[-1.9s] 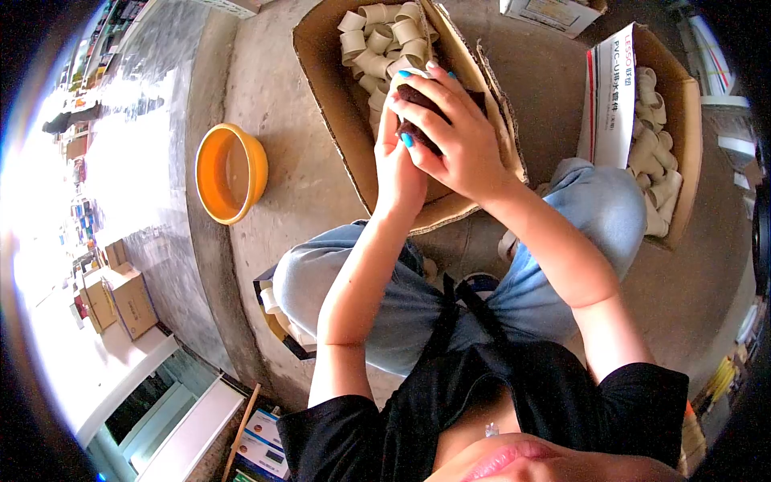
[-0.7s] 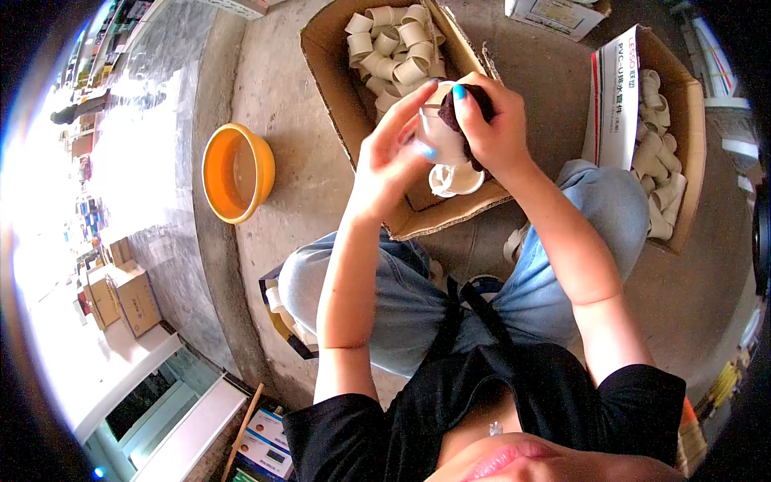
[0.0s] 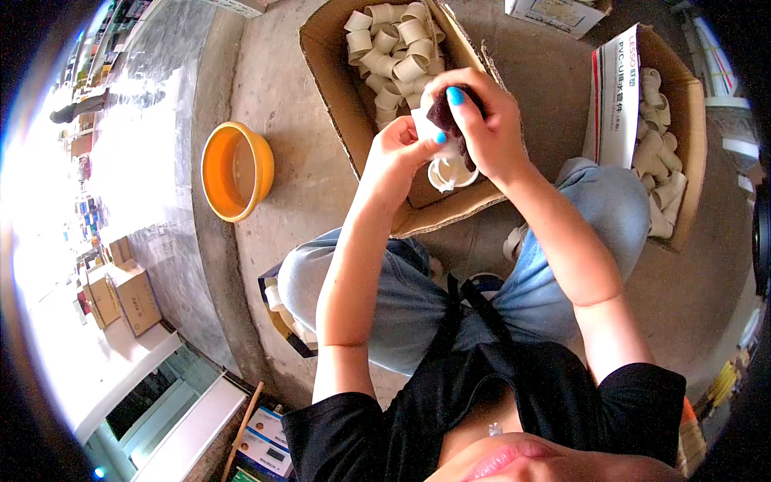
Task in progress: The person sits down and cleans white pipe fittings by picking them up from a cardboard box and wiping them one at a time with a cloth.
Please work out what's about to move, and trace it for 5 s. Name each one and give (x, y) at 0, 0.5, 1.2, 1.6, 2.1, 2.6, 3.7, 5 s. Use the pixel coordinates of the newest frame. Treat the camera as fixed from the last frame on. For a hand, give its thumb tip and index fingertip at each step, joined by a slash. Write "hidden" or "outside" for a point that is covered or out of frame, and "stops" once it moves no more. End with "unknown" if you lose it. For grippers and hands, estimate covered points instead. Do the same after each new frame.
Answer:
dark brown cloth: (448, 117) (461, 87) (458, 99) (458, 115) (467, 110) (448, 127) (454, 114) (435, 123)
tied bunch of white pipe fittings: (440, 142) (435, 115) (433, 122) (425, 121) (437, 118) (425, 127) (423, 127) (422, 99)
left hand: (442, 133)/(438, 126) (431, 128)/(432, 97) (435, 128)/(432, 103) (431, 129)/(434, 114) (421, 122)/(426, 104) (433, 124)/(434, 98) (404, 118)/(425, 93) (416, 121)/(429, 102)
right hand: (441, 100)/(439, 92) (463, 72)/(435, 62) (459, 84)/(433, 67) (442, 112)/(423, 72) (472, 90)/(449, 67) (429, 130)/(419, 85) (457, 107)/(440, 73) (406, 152)/(393, 113)

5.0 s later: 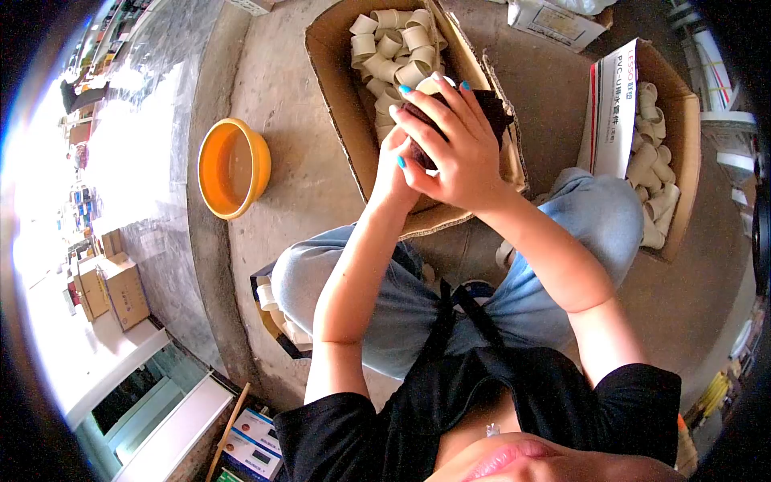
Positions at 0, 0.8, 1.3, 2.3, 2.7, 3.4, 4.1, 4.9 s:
dark brown cloth: (440, 124) (440, 124) (459, 114) (428, 123) (448, 105) (451, 102) (424, 131) (466, 94)
tied bunch of white pipe fittings: (426, 102) (423, 127) (428, 128) (408, 122) (424, 127) (427, 123) (411, 118) (426, 114)
left hand: (420, 122)/(433, 105) (430, 125)/(425, 114) (421, 121)/(422, 110) (383, 114)/(403, 101) (403, 117)/(419, 101) (415, 116)/(422, 105) (412, 125)/(421, 111) (440, 153)/(425, 105)
right hand: (410, 151)/(400, 112) (430, 131)/(412, 105) (455, 116)/(435, 80) (429, 152)/(427, 83) (446, 117)/(435, 75) (432, 115)/(467, 60) (416, 139)/(411, 98) (495, 68)/(441, 65)

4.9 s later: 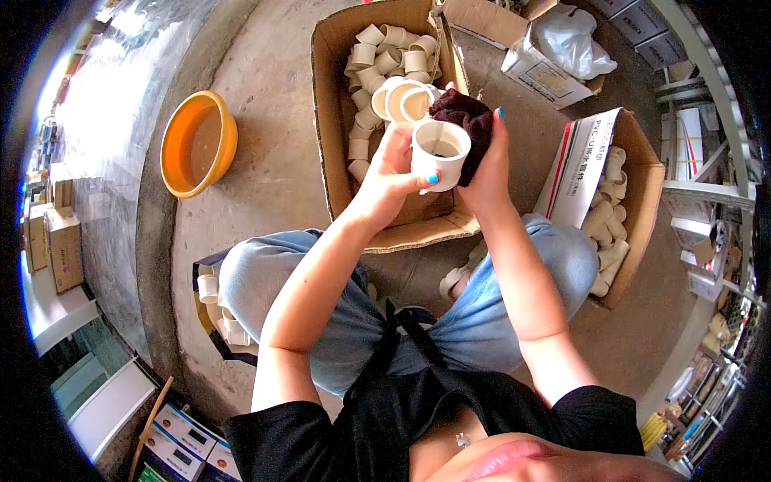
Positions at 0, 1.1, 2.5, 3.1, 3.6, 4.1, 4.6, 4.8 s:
dark brown cloth: (467, 127) (445, 183) (425, 170) (413, 144) (397, 119) (387, 118) (370, 141) (371, 136)
tied bunch of white pipe fittings: (428, 135) (434, 148) (460, 132) (442, 153) (434, 148) (428, 149) (423, 164) (420, 158)
left hand: (437, 174)/(429, 126) (452, 194)/(418, 111) (415, 173)/(397, 138) (382, 155)/(398, 121) (389, 141)/(396, 108) (385, 146)/(378, 113) (398, 166)/(390, 123) (400, 154)/(377, 123)
right hand: (501, 110)/(452, 93) (456, 117)/(453, 115) (461, 118)/(481, 105) (436, 141)/(457, 110) (440, 151)/(459, 106) (435, 171)/(451, 118) (435, 191)/(443, 139) (430, 186)/(439, 134)

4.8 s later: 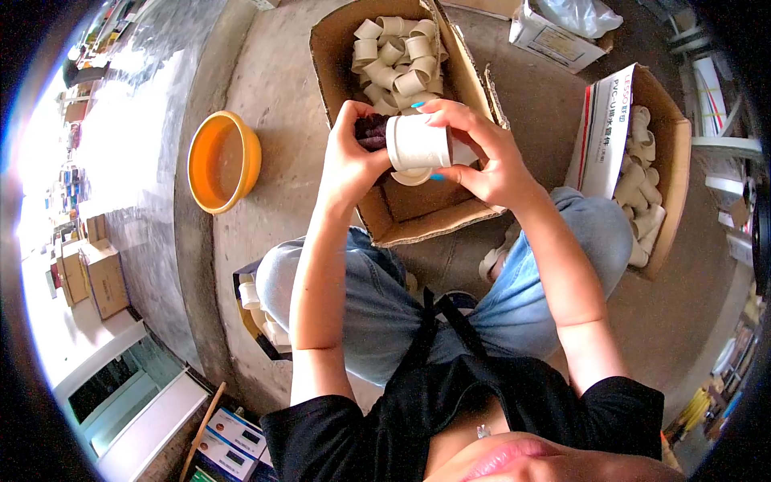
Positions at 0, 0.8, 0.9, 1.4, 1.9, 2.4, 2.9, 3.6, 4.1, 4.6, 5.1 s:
dark brown cloth: (372, 133) (387, 134) (386, 138) (394, 144) (398, 135) (413, 147) (388, 133) (398, 103) (374, 133) (386, 125) (386, 127)
tied bunch of white pipe fittings: (419, 147) (431, 135) (433, 140) (444, 160) (438, 151) (457, 163) (433, 148) (443, 121) (418, 160) (435, 131) (436, 156)
left hand: (404, 145)/(376, 119) (387, 150)/(379, 130) (389, 153)/(364, 125) (409, 154)/(374, 137) (413, 153)/(377, 133) (423, 162)/(387, 145) (400, 137)/(362, 127) (389, 137)/(364, 81) (363, 110)/(362, 105) (392, 129)/(396, 108) (402, 145)/(396, 113)
right hand: (435, 173)/(431, 120) (448, 156)/(451, 95) (449, 166)/(449, 102) (460, 154)/(449, 102) (450, 161)/(463, 106) (470, 117)/(463, 113) (454, 160)/(463, 106) (453, 128)/(469, 91) (424, 165)/(440, 110) (448, 142)/(456, 76) (444, 147)/(454, 113)

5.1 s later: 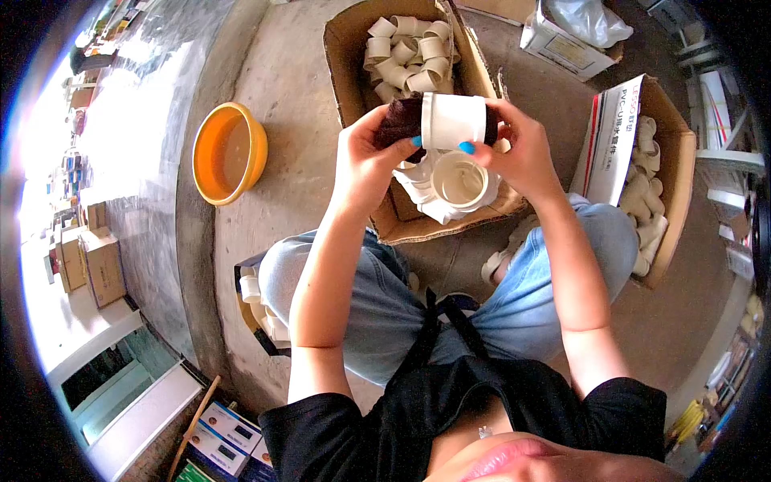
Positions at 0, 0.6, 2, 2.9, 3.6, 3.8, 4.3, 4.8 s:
dark brown cloth: (402, 123) (409, 120) (403, 117) (401, 119) (430, 137) (400, 121) (420, 132) (400, 116)
tied bunch of white pipe fittings: (452, 154) (460, 138) (458, 134) (454, 136) (477, 161) (457, 139) (466, 171) (455, 133)
left hand: (418, 142)/(414, 110) (421, 131)/(407, 105) (419, 132)/(398, 114) (415, 130)/(396, 108) (435, 159)/(424, 130) (418, 133)/(398, 110) (422, 153)/(420, 122) (415, 125)/(402, 104)
right hand: (461, 145)/(471, 113) (471, 127)/(470, 84) (460, 147)/(470, 82) (462, 157)/(471, 86) (492, 113)/(468, 120) (467, 157)/(469, 87) (479, 134)/(476, 158) (459, 154)/(481, 88)

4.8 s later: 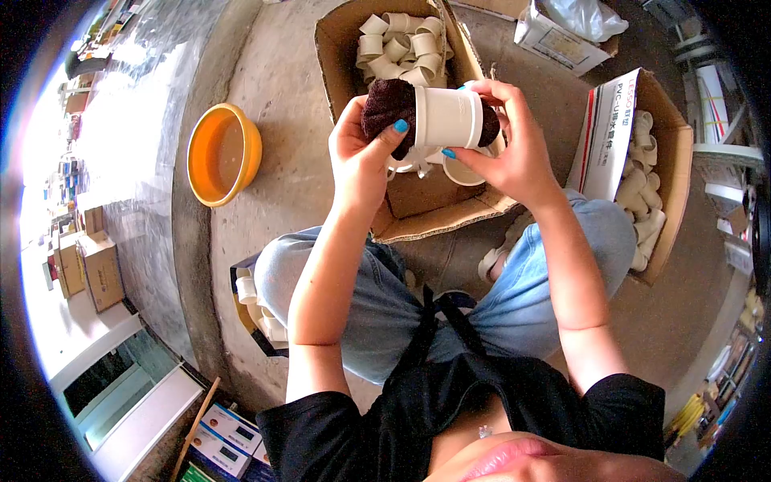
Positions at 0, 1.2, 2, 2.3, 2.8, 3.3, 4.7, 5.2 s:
dark brown cloth: (390, 113) (403, 125) (401, 124) (413, 131) (377, 103) (364, 98) (444, 156) (437, 191)
tied bunch of white pipe fittings: (447, 130) (451, 161) (451, 146) (456, 171) (437, 126) (435, 136) (484, 118) (456, 138)
left hand: (405, 122)/(392, 101) (412, 145)/(400, 121) (410, 143)/(402, 115) (420, 153)/(409, 123) (378, 109)/(369, 93) (352, 104)/(340, 92) (472, 172)/(454, 133) (449, 144)/(444, 139)
right hand: (451, 151)/(473, 83) (463, 148)/(473, 120) (455, 164)/(474, 111) (465, 156)/(462, 141) (440, 150)/(461, 91) (446, 152)/(461, 99) (522, 90)/(503, 90) (495, 101)/(495, 75)

